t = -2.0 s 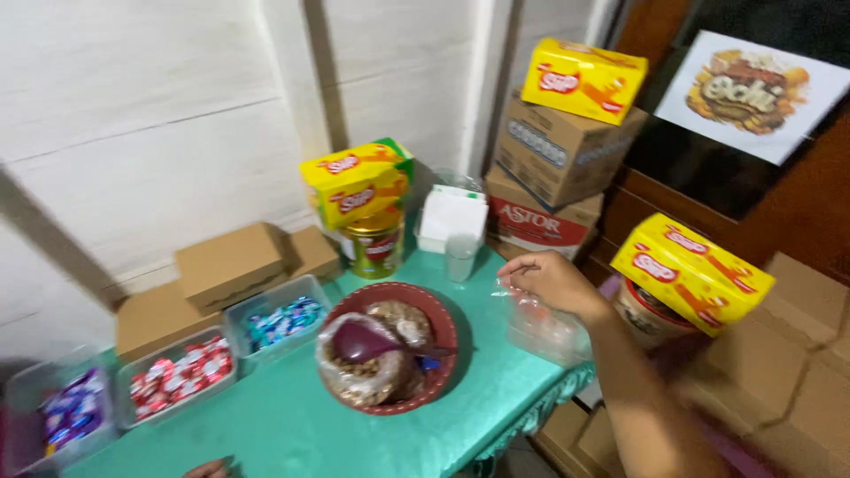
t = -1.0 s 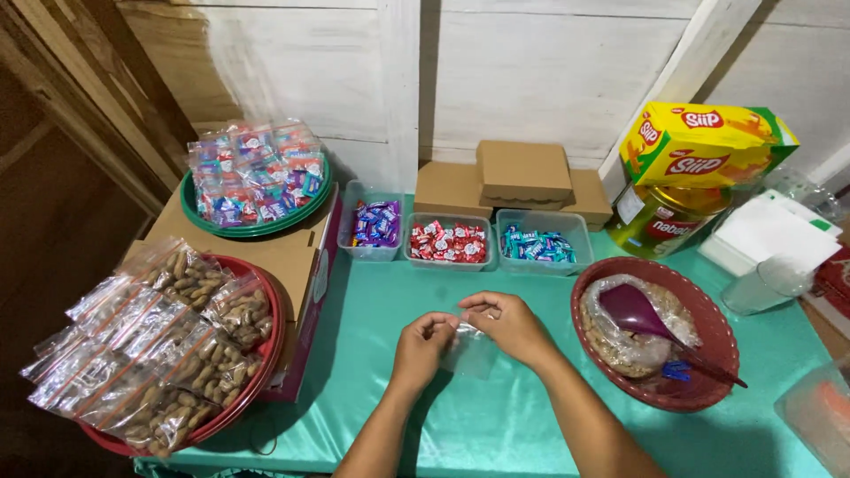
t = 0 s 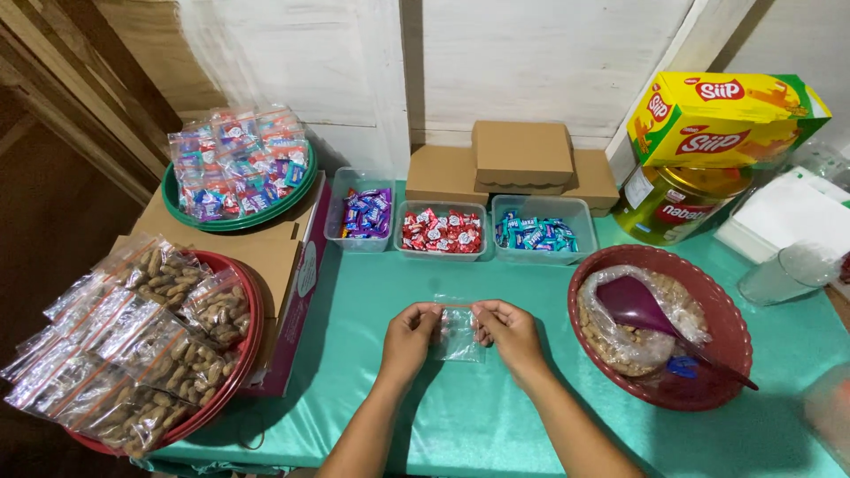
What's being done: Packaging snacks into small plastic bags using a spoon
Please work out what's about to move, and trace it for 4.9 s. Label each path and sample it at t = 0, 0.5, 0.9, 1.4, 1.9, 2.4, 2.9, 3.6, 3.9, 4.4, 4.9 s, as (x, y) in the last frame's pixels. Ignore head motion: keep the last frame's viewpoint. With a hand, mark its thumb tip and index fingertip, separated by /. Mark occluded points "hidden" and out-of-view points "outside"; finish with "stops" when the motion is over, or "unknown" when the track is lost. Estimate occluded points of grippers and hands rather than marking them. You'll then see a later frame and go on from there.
small clear zip bag: (457, 332) (452, 326) (454, 312) (455, 323) (457, 327) (458, 326) (463, 340) (453, 338) (452, 317) (456, 321) (444, 304)
left hand: (439, 313)/(446, 312) (433, 305)/(440, 303) (455, 315)/(463, 309) (445, 308)/(432, 297) (434, 311)/(444, 312) (439, 310)/(445, 312) (453, 313)/(459, 311) (448, 313)/(450, 312) (453, 318)/(456, 311) (462, 326)/(464, 320) (458, 330)/(460, 327)
right hand: (475, 309)/(472, 308) (466, 323)/(471, 316) (457, 326)/(459, 307) (477, 313)/(464, 314) (479, 307)/(469, 310) (479, 308)/(469, 311) (473, 311)/(464, 318) (465, 322)/(471, 320) (461, 324)/(457, 322) (469, 316)/(460, 327) (464, 323)/(459, 317)

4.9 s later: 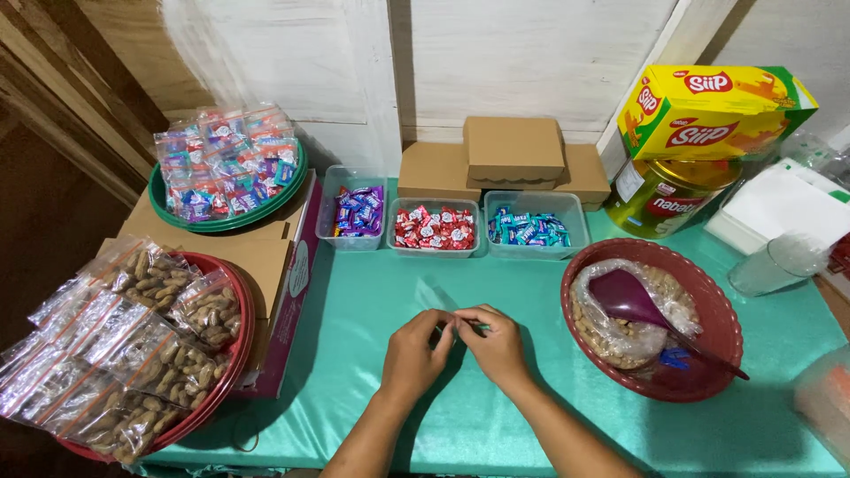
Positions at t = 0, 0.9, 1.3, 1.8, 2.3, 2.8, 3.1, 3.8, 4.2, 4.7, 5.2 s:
small clear zip bag: (437, 303) (437, 305) (435, 302) (442, 303) (451, 310) (439, 309) (447, 310) (453, 321) (450, 319) (436, 317) (441, 320)
left hand: (451, 328)/(452, 325) (438, 323)/(435, 336) (442, 320)/(437, 335) (461, 327)/(456, 336) (438, 308)/(436, 305) (424, 301)/(406, 280) (451, 318)/(436, 289) (466, 344)/(456, 295) (458, 331)/(451, 306) (447, 325)/(434, 295) (448, 327)/(437, 299)
right hand: (457, 321)/(452, 315) (457, 325)/(448, 324) (463, 327)/(447, 313) (459, 319)/(456, 311) (462, 311)/(462, 309) (462, 311)/(460, 309) (461, 314)/(458, 312) (457, 316)/(453, 319) (450, 317)/(451, 320) (468, 306)/(458, 299) (509, 290)/(503, 280)

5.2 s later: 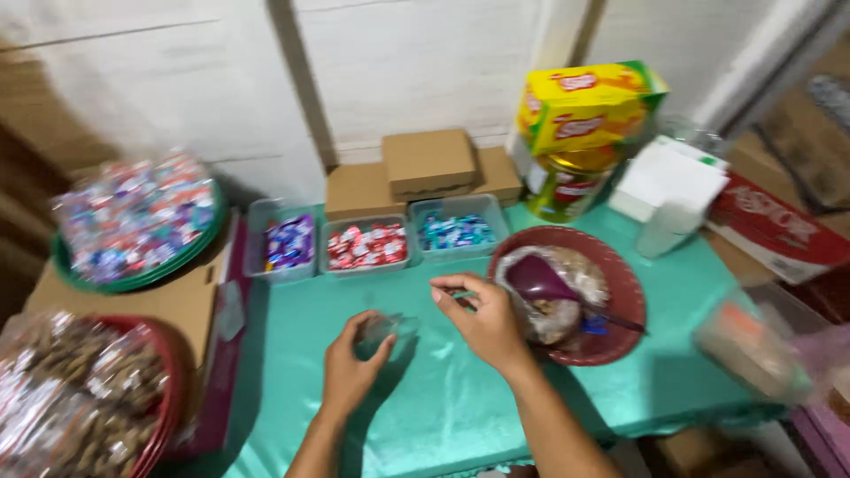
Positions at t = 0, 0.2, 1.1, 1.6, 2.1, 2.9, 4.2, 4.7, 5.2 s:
small clear zip bag: (385, 333) (385, 334) (385, 333) (390, 333) (389, 331) (392, 333) (397, 331) (380, 326) (363, 325)
purple plastic spoon: (558, 288) (558, 288) (592, 280) (564, 286) (561, 286) (574, 279) (547, 273) (425, 279) (384, 297)
spoonful of peanuts: hidden hidden hidden hidden hidden hidden (515, 285) (405, 292) (362, 310)
left hand: (393, 339)/(379, 314) (391, 338)/(377, 314) (392, 335)/(380, 316) (396, 336)/(384, 317) (397, 336)/(385, 316) (399, 336)/(386, 316) (403, 336)/(388, 313) (388, 331)/(369, 306) (378, 326)/(354, 304)
right hand: (436, 292)/(430, 284) (536, 261)/(536, 247) (616, 300)/(607, 286) (587, 302)/(574, 289) (577, 296)/(565, 296) (597, 296)/(588, 294) (580, 293)/(577, 301) (456, 288)/(467, 300) (412, 310)/(421, 307)

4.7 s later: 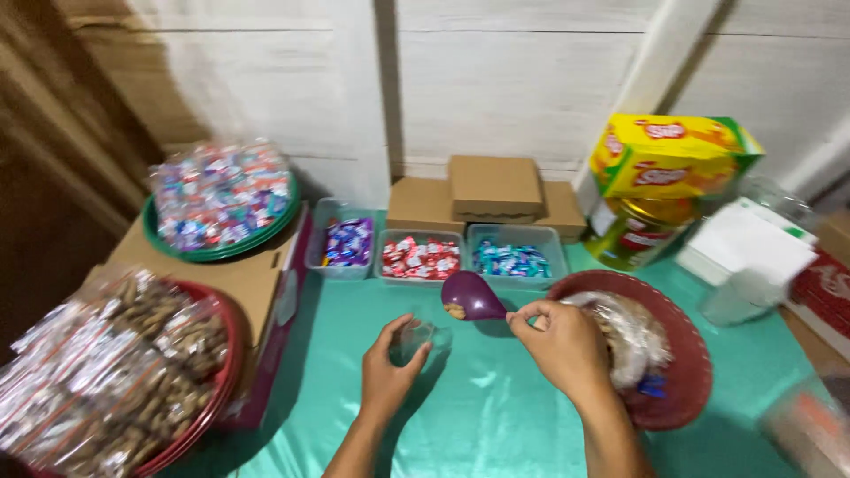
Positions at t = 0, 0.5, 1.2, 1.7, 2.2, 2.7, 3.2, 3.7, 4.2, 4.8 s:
purple plastic spoon: (481, 301) (436, 311) (486, 295) (630, 324) (647, 330) (638, 337) (641, 325) (549, 314) (453, 321) (455, 322)
spoonful of peanuts: (456, 311) (408, 320) hidden hidden hidden hidden hidden hidden hidden hidden
spoonful of peanuts: hidden hidden hidden hidden hidden (608, 342) (614, 325) (526, 313) (427, 326) hidden
right hand: (510, 316)/(518, 331) (459, 331)/(467, 329) (513, 319)/(517, 311) (657, 353)/(652, 333) (676, 355)/(664, 338) (670, 356)/(655, 351) (679, 353)/(668, 366) (588, 338)/(580, 345) (477, 343)/(482, 337) (481, 345)/(486, 336)

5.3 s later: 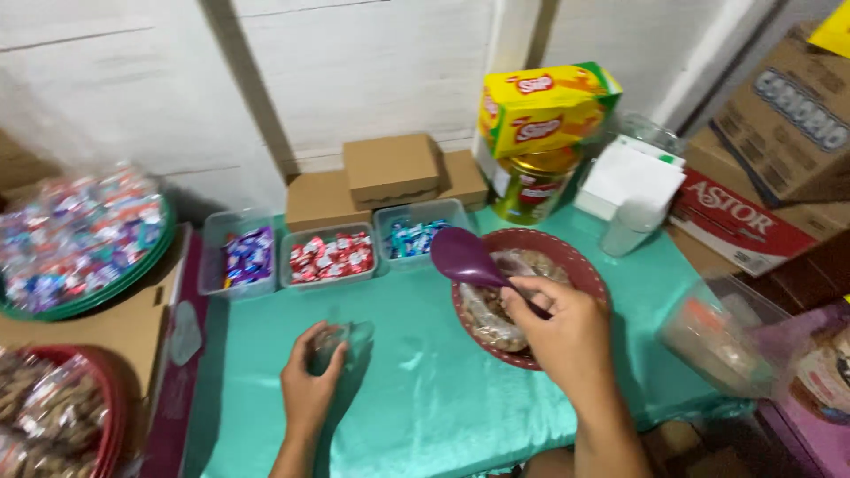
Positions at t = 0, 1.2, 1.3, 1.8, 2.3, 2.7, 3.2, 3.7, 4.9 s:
purple plastic spoon: (478, 266) (532, 287) (529, 285) (535, 279) (518, 282) (520, 281) (521, 284) (529, 278) (354, 321)
single peanut: hidden hidden hidden hidden hidden hidden hidden (480, 283) (377, 332)
right hand: (508, 296)/(512, 284) (561, 306)/(551, 289) (554, 300)/(549, 285) (560, 296)/(555, 280) (541, 297)/(537, 288) (546, 296)/(539, 294) (547, 298)/(541, 296) (558, 295)/(549, 295) (385, 336)/(379, 319)

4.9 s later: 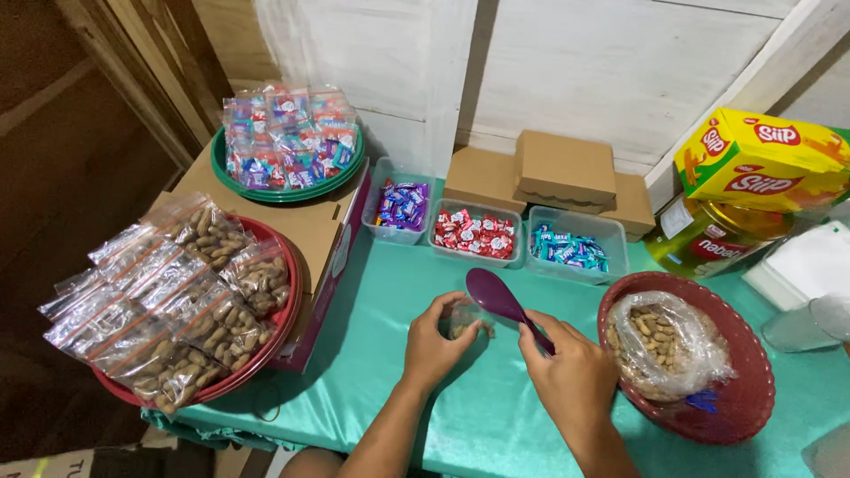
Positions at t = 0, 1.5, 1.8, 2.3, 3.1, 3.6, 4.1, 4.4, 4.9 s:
purple plastic spoon: (502, 301) (712, 337) (700, 331) (702, 336) (702, 338) (643, 313) (525, 298) (505, 308) (528, 305)
spoonful of peanuts: hidden hidden hidden (669, 335) (698, 332) (637, 308) (507, 294) (466, 307) hidden
right hand: (528, 328)/(529, 310) (740, 370)/(730, 350) (721, 359)/(714, 347) (734, 366)/(718, 358) (742, 368)/(722, 358) (681, 351)/(672, 353) (558, 328)/(561, 332) (530, 333)/(534, 322) (556, 334)/(561, 327)

